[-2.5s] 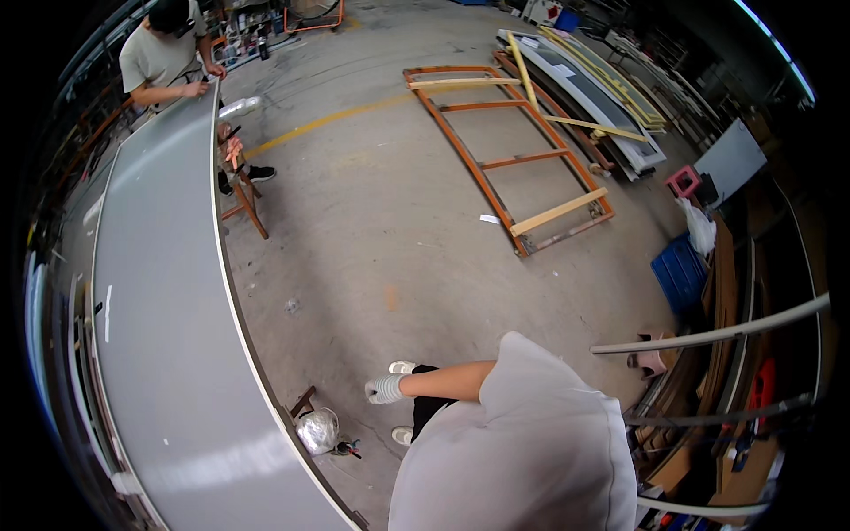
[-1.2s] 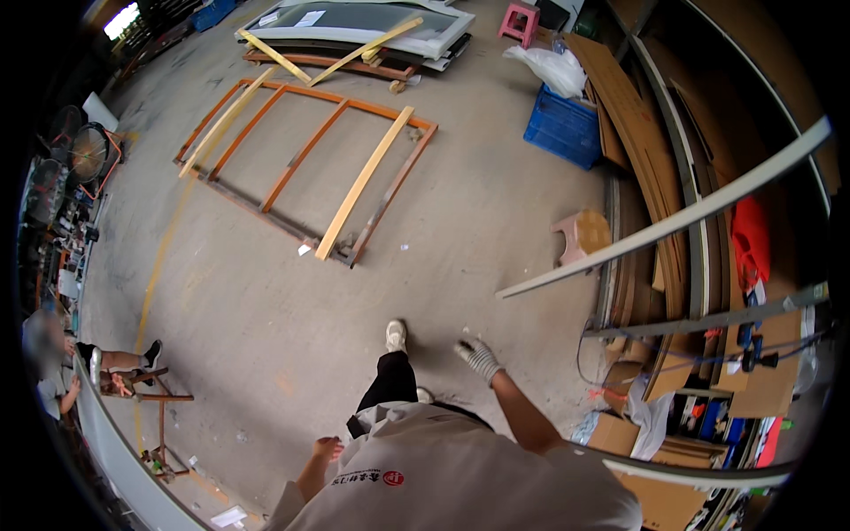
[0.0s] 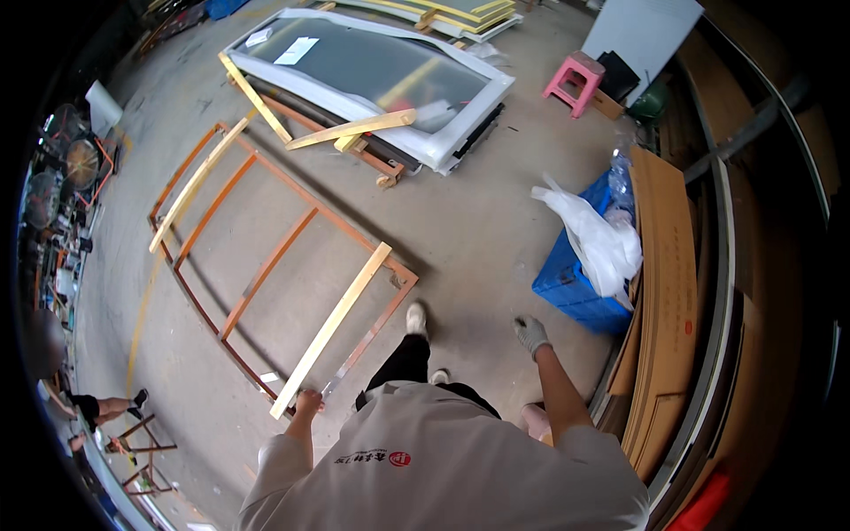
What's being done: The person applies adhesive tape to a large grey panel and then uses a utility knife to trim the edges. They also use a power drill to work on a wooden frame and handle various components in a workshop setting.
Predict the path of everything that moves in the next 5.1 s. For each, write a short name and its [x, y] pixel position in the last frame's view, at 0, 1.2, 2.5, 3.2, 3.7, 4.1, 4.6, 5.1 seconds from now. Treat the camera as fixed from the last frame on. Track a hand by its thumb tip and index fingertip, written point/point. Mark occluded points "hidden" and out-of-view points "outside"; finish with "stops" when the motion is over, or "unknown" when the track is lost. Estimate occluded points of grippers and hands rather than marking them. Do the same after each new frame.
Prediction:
flat metal blade with red ribbon: [442, 114] [442, 65] [440, 61] [409, 271] [397, 500] outside outside outside
left hand: [320, 395]/[323, 397] [410, 178]/[411, 186] [438, 175]/[435, 184] [431, 318]/[433, 310] [451, 439]/[440, 431] [457, 509]/[455, 502] [476, 519]/[481, 513] outside
right hand: [513, 321]/[517, 319] [456, 113]/[460, 112] [444, 114]/[445, 116] [402, 273]/[399, 278] [403, 406]/[400, 413] [223, 396]/[222, 393] [260, 465]/[261, 459] [240, 477]/[241, 472]

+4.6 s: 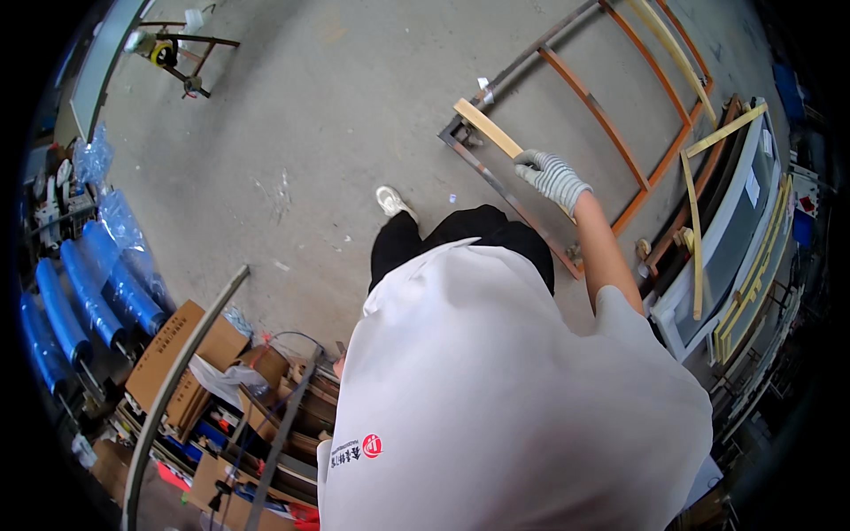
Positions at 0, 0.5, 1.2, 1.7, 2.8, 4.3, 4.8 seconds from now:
flat metal blade with red ribbon: [340, 352] [248, 129] outside outside hidden outside outside
left hand: [347, 349]/[353, 353] [251, 129]/[254, 126] outside outside unknown
right hand: [519, 172]/[518, 166] [468, 104]/[472, 104] outside outside unknown

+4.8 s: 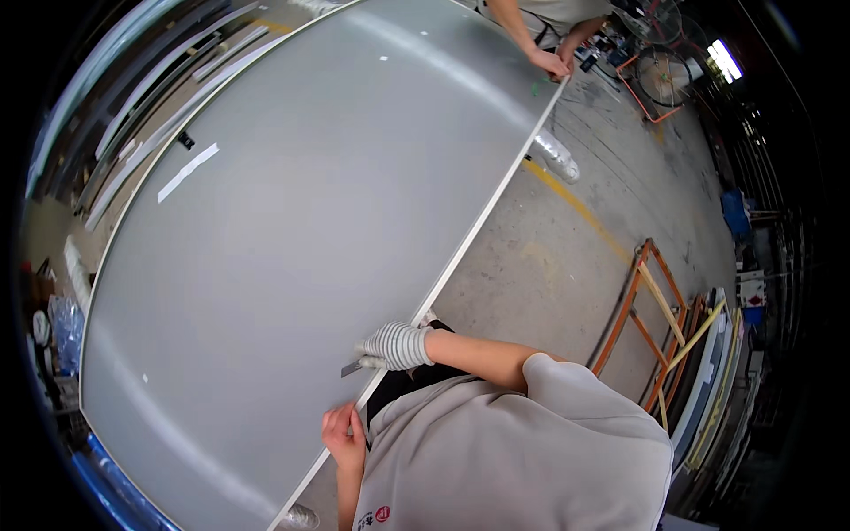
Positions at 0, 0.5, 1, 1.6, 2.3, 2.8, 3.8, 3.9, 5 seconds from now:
flat metal blade with red ribbon: [359, 365] [434, 231] [367, 346] [252, 476] [236, 525] outside outside stops
left hand: [353, 412]/[353, 406] [391, 379]/[390, 373] [421, 460]/[415, 458] outside outside [183, 504]/[181, 505] [173, 492]/[179, 494] stops
right hand: [364, 363]/[363, 354] [442, 233]/[444, 232] [365, 347]/[369, 347] [253, 479]/[260, 474] [237, 527]/[243, 523] outside outside stops

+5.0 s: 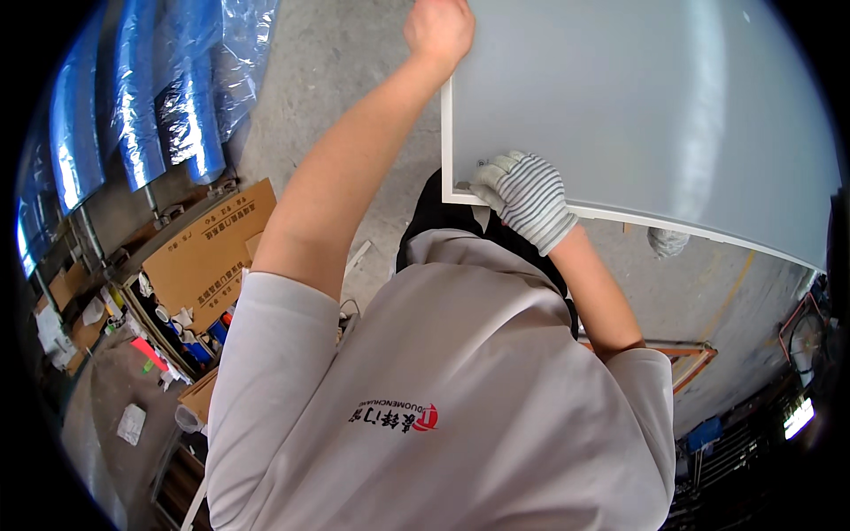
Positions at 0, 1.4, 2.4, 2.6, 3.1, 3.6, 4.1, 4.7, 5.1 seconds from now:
flat metal blade with red ribbon: [467, 187] [465, 189] [466, 173] [467, 183] [469, 169] [467, 133] [468, 180] [468, 117] [468, 135]
right hand: [480, 190]/[485, 184] [471, 185]/[476, 181] [483, 177]/[476, 168] [485, 176]/[474, 168] [493, 165]/[472, 154] [496, 159]/[471, 137] [491, 173]/[470, 159] [495, 143]/[471, 122] [492, 154]/[472, 140]

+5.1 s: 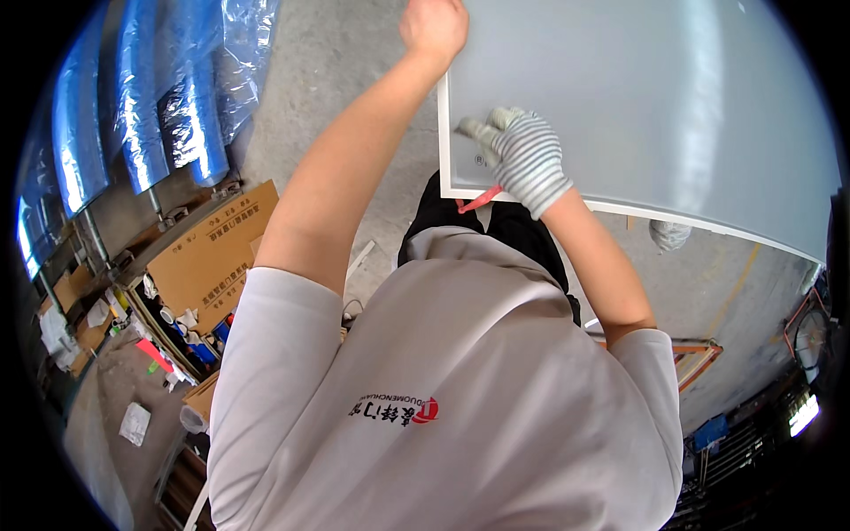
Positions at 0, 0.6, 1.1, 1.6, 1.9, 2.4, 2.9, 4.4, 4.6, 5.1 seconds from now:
flat metal blade with red ribbon: [466, 131] [470, 175] [476, 181] [470, 181] [467, 183] [470, 171] stops
right hand: [490, 150]/[470, 136] [494, 183]/[471, 171] [496, 183]/[482, 176] [488, 181]/[489, 175] [480, 184]/[480, 178] [488, 176]/[478, 170] [485, 175]/[475, 173] [481, 180]/[485, 175] [477, 178]/[490, 173] [476, 175]/[490, 168]

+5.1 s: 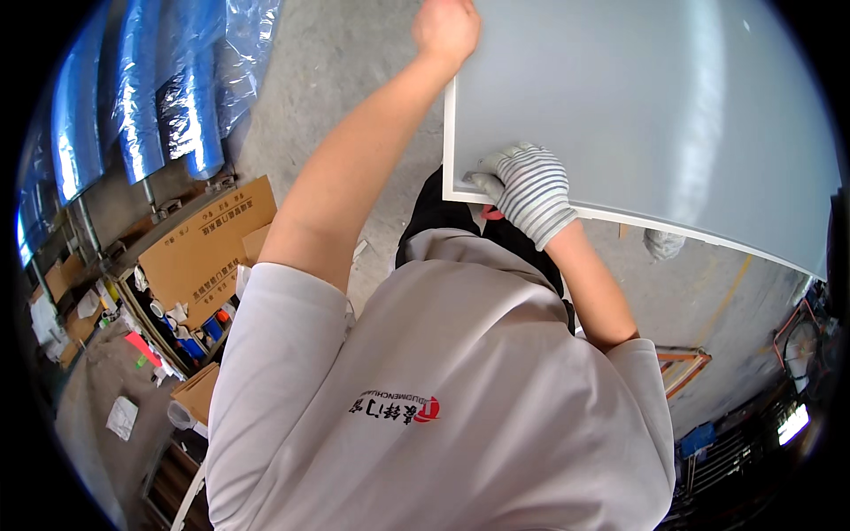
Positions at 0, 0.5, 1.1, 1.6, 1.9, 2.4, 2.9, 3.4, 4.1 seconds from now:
flat metal blade with red ribbon: [471, 179] [467, 179] [465, 183] [463, 181] [465, 186] [475, 182] [500, 168] [544, 165] [630, 203]
left hand: outside/[446, 4] outside/[442, 2] outside/[444, 2] outside outside outside [479, 5]/outside [543, 182]/[537, 164] [456, 64]/[413, 39]
right hand: [478, 178]/[491, 171] [473, 171]/[488, 175] [469, 177]/[486, 178] [481, 179]/[479, 173] [480, 192]/[477, 182] [489, 184]/[488, 178] [507, 172]/[508, 168] [544, 177]/[551, 166] [637, 200]/[633, 192]

